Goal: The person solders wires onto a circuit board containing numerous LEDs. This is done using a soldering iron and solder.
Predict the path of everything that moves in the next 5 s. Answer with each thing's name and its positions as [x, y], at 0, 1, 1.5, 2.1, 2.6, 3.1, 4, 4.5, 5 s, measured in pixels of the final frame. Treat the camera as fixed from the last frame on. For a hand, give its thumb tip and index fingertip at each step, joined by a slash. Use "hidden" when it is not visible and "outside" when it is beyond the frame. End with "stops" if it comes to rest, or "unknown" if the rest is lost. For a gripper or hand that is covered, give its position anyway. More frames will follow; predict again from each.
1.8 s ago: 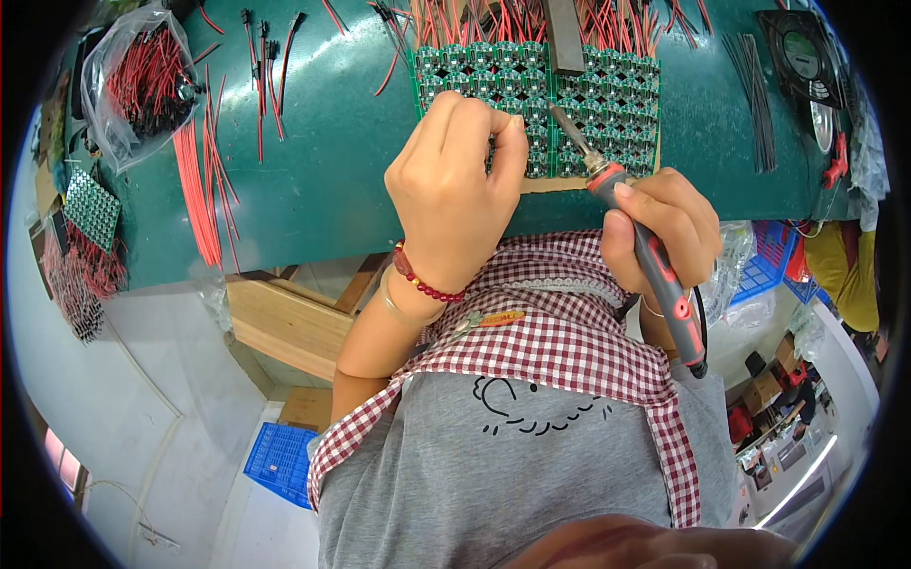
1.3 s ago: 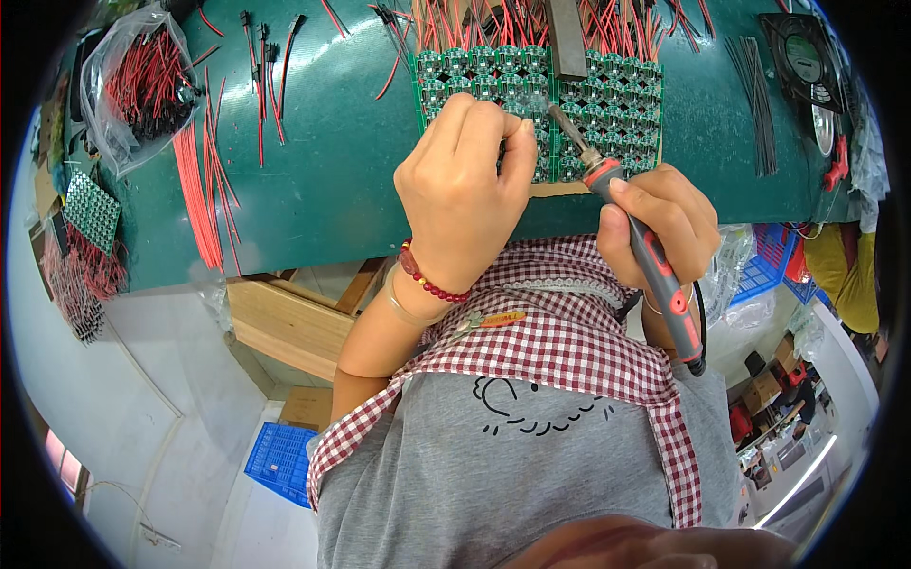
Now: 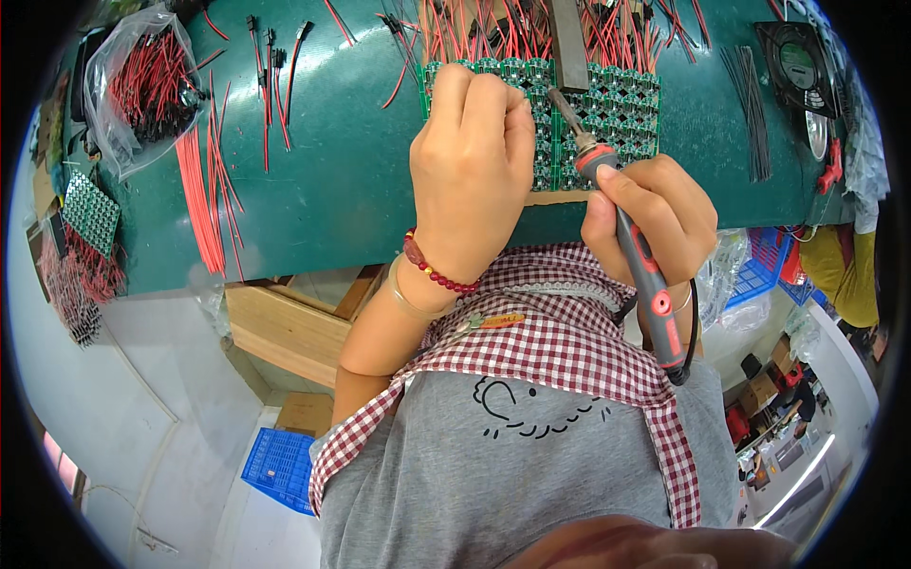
gray and red soldering iron: [622, 220] [613, 104] [633, 106] [637, 210] [632, 213] [639, 215] [622, 216] [682, 149] [613, 79]
long flat dark metal bar: [568, 40] [573, 26] [586, 32] [581, 33] [581, 33] [581, 33] [581, 33] [581, 33] [573, 8]
left hand: [513, 102]/[510, 102] [523, 125]/[520, 125] [518, 115]/[510, 117] [509, 104]/[501, 107] [506, 103]/[497, 107] [508, 106]/[501, 107] [513, 97]/[511, 99] [513, 144]/[512, 142] [540, 202]/[541, 196]
right hand: [595, 191]/[603, 173] [573, 86]/[581, 49] [593, 93]/[607, 55] [612, 194]/[626, 168] [605, 194]/[615, 168] [612, 198]/[625, 172] [596, 192]/[611, 173] [630, 134]/[650, 103] [580, 74]/[580, 36]

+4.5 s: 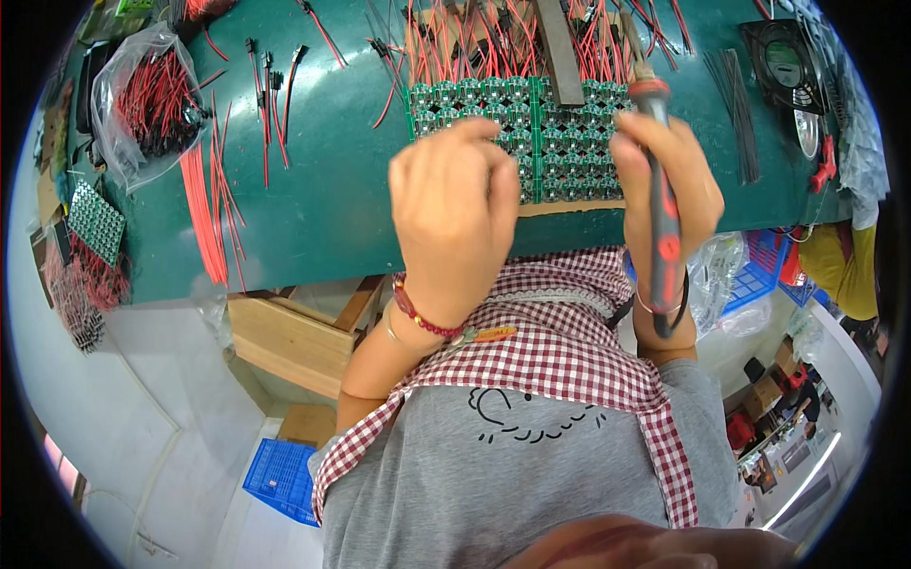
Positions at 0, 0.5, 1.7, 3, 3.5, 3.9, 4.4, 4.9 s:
gray and red soldering iron: [656, 156] [589, 93] [626, 196] [641, 217] [632, 212] [621, 218] [623, 215] [632, 247]
thin silver solder wire: hidden hidden hidden [499, 159] [505, 154] [509, 150] [513, 147] [516, 174]
long flat dark metal bar: [559, 46] [548, 27] [508, 52] stops
left hand: [496, 160]/[494, 159] [526, 213]/[527, 208] [525, 213]/[520, 217] [482, 181]/[469, 195] [490, 176]/[471, 191] [490, 165]/[478, 180] [494, 162]/[482, 176] [500, 194]/[485, 210]
right hand: [606, 145]/[623, 114] [559, 90]/[556, 53] [568, 219]/[596, 205] [614, 206]/[625, 178] [606, 199]/[608, 172] [598, 202]/[596, 182] [600, 195]/[599, 174] [609, 238]/[615, 216]

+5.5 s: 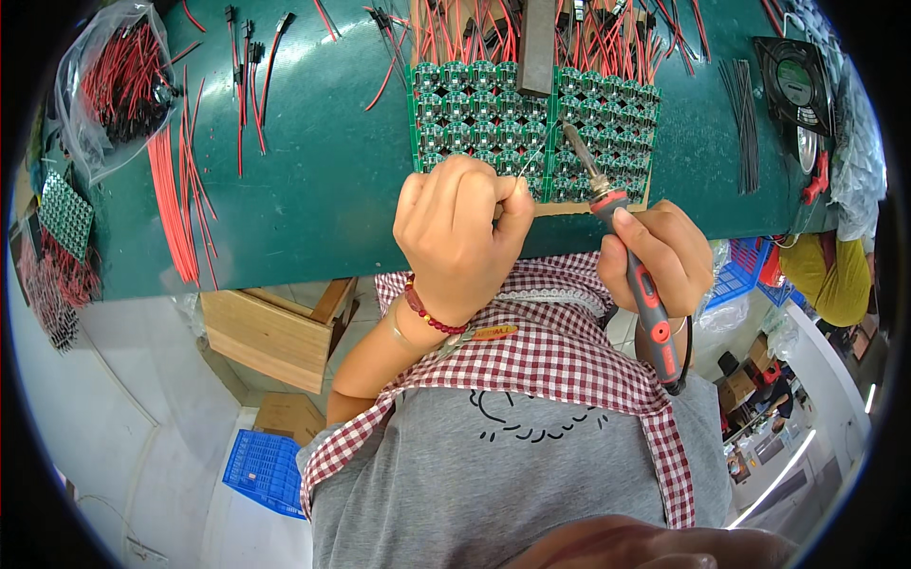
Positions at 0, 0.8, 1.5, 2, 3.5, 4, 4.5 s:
gray and red soldering iron: [629, 253] [643, 269] [826, 252] [821, 179] [640, 253] [663, 267] [827, 261]
thin silver solder wire: [531, 161] [526, 179] [517, 189] hidden [532, 189] [529, 188] hidden
left hand: [506, 178]/[502, 190] [499, 199]/[496, 211] [485, 203]/[489, 213] [470, 196]/[471, 207] [501, 207]/[495, 221] [499, 206]/[493, 219] [486, 209]/[485, 212]
right hand: [605, 229]/[613, 212] [622, 253]/[635, 235] [840, 229]/[836, 220] [825, 165]/[822, 165] [617, 224]/[627, 210] [633, 229]/[645, 210] [839, 256]/[834, 243]

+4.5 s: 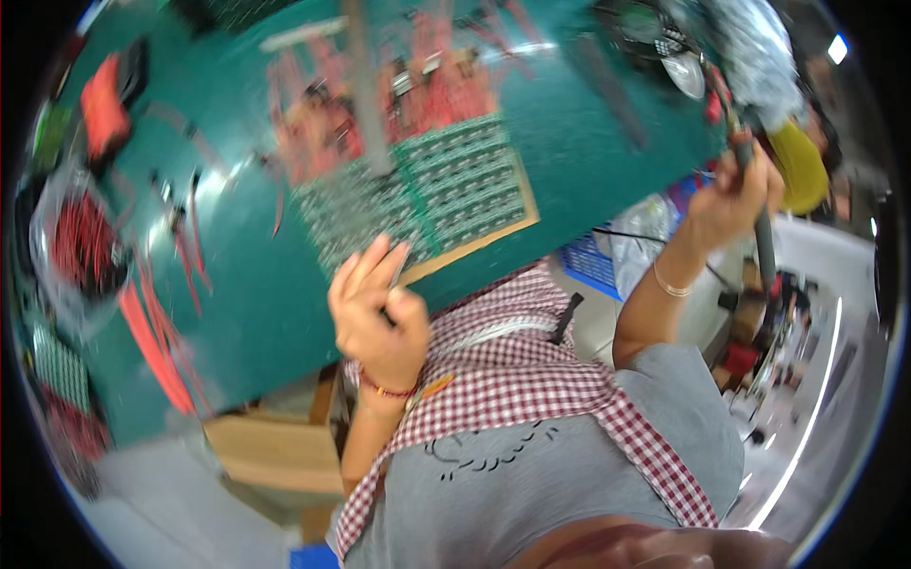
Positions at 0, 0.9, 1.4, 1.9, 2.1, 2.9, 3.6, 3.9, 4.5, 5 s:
gray and red soldering iron: [747, 171] [770, 138] [542, 273] [526, 266] [524, 268] [516, 276] [529, 271] [522, 269] [548, 284] [526, 268]
thin silver solder wire: hidden hidden [410, 242] [408, 245] [409, 244] [407, 246] [409, 217] [409, 214] [409, 226] [412, 210]
left hand: [388, 282]/[387, 284] [376, 283]/[380, 288] [394, 268]/[389, 281] [400, 268]/[390, 284] [402, 267]/[395, 289] [398, 268]/[392, 286] [397, 244]/[393, 255] [397, 241]/[393, 250] [396, 256]/[395, 266] [397, 238]/[395, 245]
right hand: [758, 158]/[748, 149] [757, 111]/[756, 101] [521, 266]/[513, 255] [504, 255]/[487, 247] [504, 256]/[484, 247] [494, 261]/[479, 242] [504, 263]/[497, 244] [496, 257]/[485, 238] [519, 275]/[516, 255] [499, 255]/[490, 237]

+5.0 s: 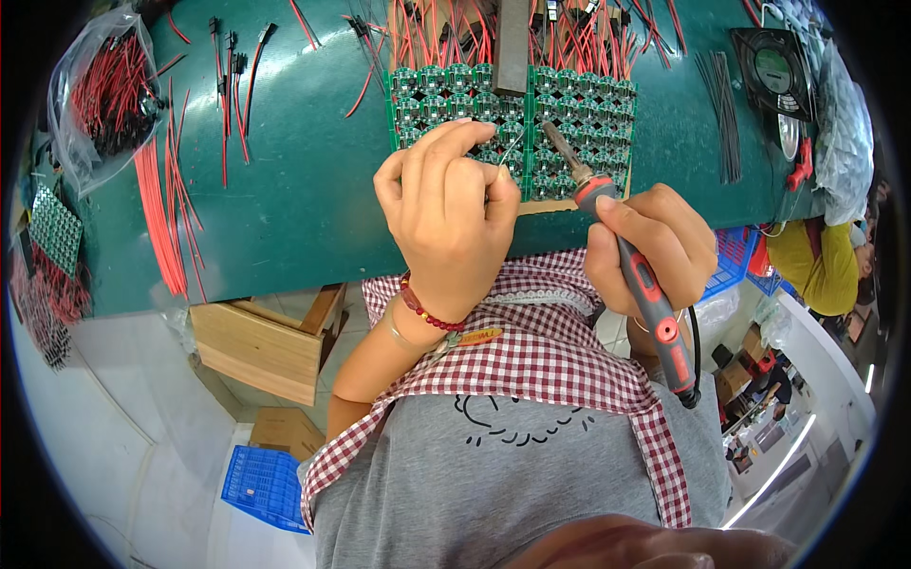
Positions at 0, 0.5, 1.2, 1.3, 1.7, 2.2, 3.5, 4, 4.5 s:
gray and red soldering iron: [623, 249] [647, 273] [621, 274] [615, 273] [609, 266] [622, 277] [617, 289] [600, 278] [591, 279]
thin silver solder wire: [515, 144] [506, 157] [515, 171] [511, 168] [515, 165] [511, 175] [518, 183] [517, 184] [523, 178]
left hand: [485, 168]/[487, 175] [478, 184]/[479, 194] [479, 196]/[480, 205] [478, 193]/[478, 203] [485, 191]/[482, 202] [484, 193]/[482, 206] [489, 202]/[486, 222] [489, 202]/[487, 216] [503, 197]/[497, 210]
right hand: [596, 225]/[603, 204] [618, 253]/[628, 234] [595, 257]/[605, 243] [590, 255]/[601, 240] [586, 248]/[588, 238] [598, 257]/[605, 247] [596, 277]/[610, 264] [582, 264]/[586, 252] [575, 270]/[581, 258]

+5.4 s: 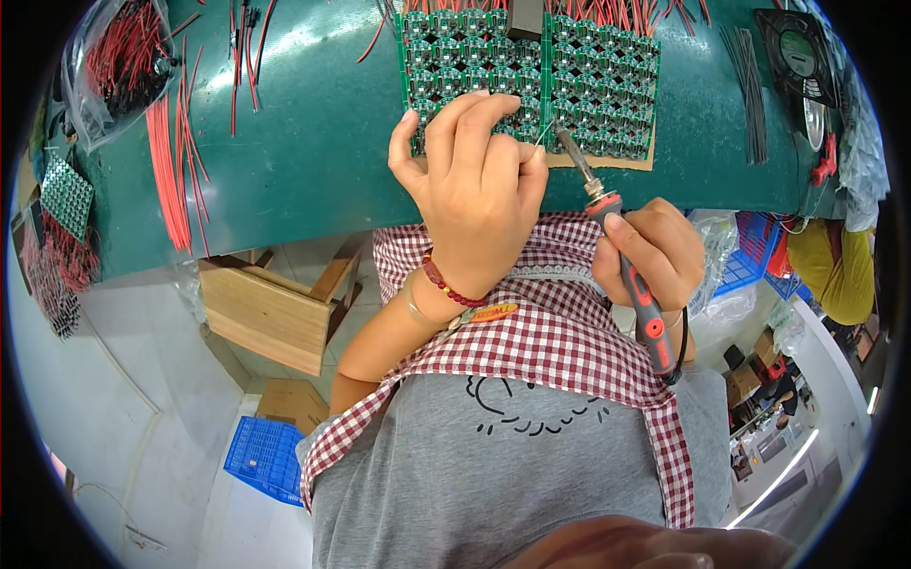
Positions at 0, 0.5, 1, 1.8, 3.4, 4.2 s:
gray and red soldering iron: [623, 252] [636, 256] [627, 253] [665, 267] [654, 263] [677, 238]
left hand: [527, 148]/[519, 160] [531, 151]/[518, 160] [531, 154]/[523, 147] [533, 148]/[518, 145] [536, 158]/[511, 142] [542, 222]/[526, 230]
right hand: [602, 229]/[606, 214] [614, 238]/[624, 226] [607, 230]/[613, 214] [640, 256]/[658, 234] [637, 242]/[648, 217] [628, 238]/[651, 229]

